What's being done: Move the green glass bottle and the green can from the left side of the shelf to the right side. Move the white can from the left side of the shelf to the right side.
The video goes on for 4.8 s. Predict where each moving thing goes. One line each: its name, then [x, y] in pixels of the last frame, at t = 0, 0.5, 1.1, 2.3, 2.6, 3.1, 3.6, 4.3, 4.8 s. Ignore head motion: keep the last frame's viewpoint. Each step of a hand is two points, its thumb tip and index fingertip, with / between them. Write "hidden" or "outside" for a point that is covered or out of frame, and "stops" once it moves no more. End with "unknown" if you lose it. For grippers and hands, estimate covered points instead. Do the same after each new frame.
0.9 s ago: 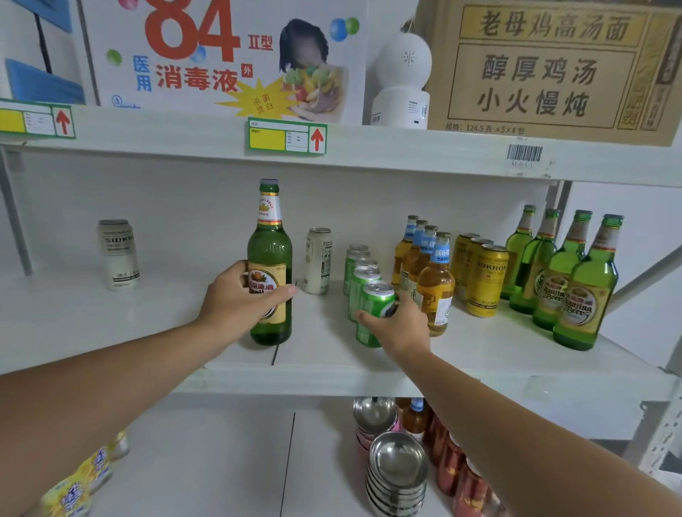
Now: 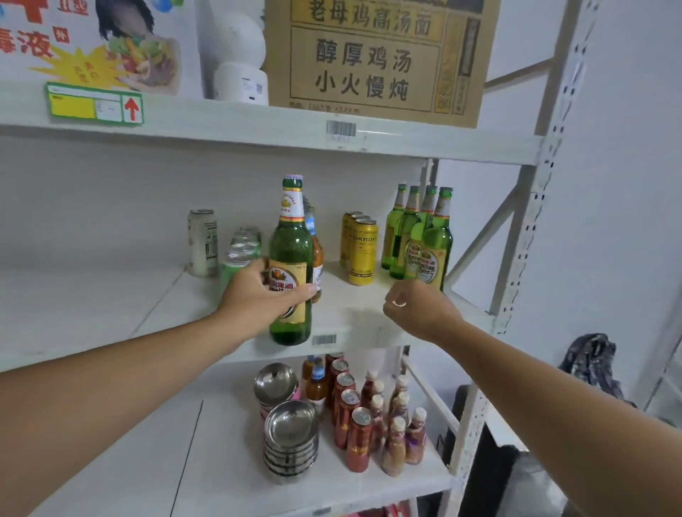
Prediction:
green glass beer bottle: [290, 272] [437, 263] [448, 258] [458, 259] [456, 259] [454, 257] [454, 257] hidden hidden
left hand: [313, 290]/[294, 271] [451, 279]/[421, 264] [457, 271]/[424, 262] [465, 273]/[430, 264] [466, 285]/[431, 276] [432, 308]/[397, 278] [346, 331]/[319, 304] outside outside
right hand: [383, 304]/[385, 300] [498, 307]/[489, 306] [477, 286]/[472, 288] [493, 294]/[486, 294] [494, 296]/[486, 291] [477, 301]/[470, 295] [434, 318]/[423, 307] [81, 374]/[103, 350] [62, 297]/[81, 284]

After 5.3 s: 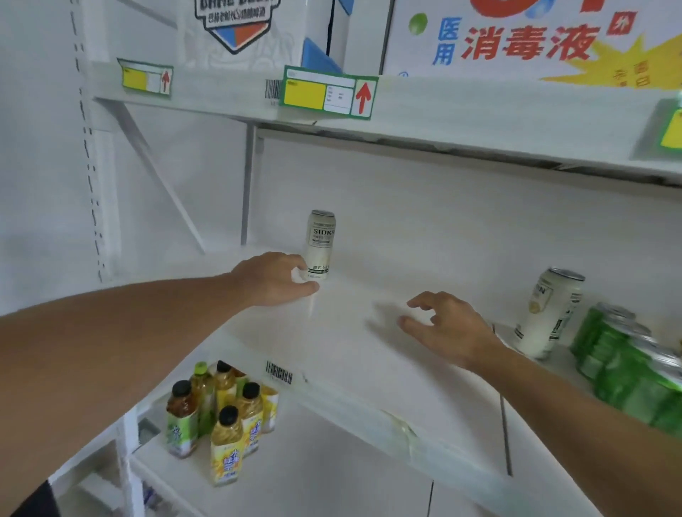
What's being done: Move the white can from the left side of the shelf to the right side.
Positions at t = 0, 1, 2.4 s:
tall white can: [319, 245] [393, 262] [561, 329]
left hand: [321, 285]/[305, 270] [412, 282]/[389, 264] [586, 362]/[548, 329]
right hand: [399, 317]/[405, 305] [484, 336]/[488, 320] outside

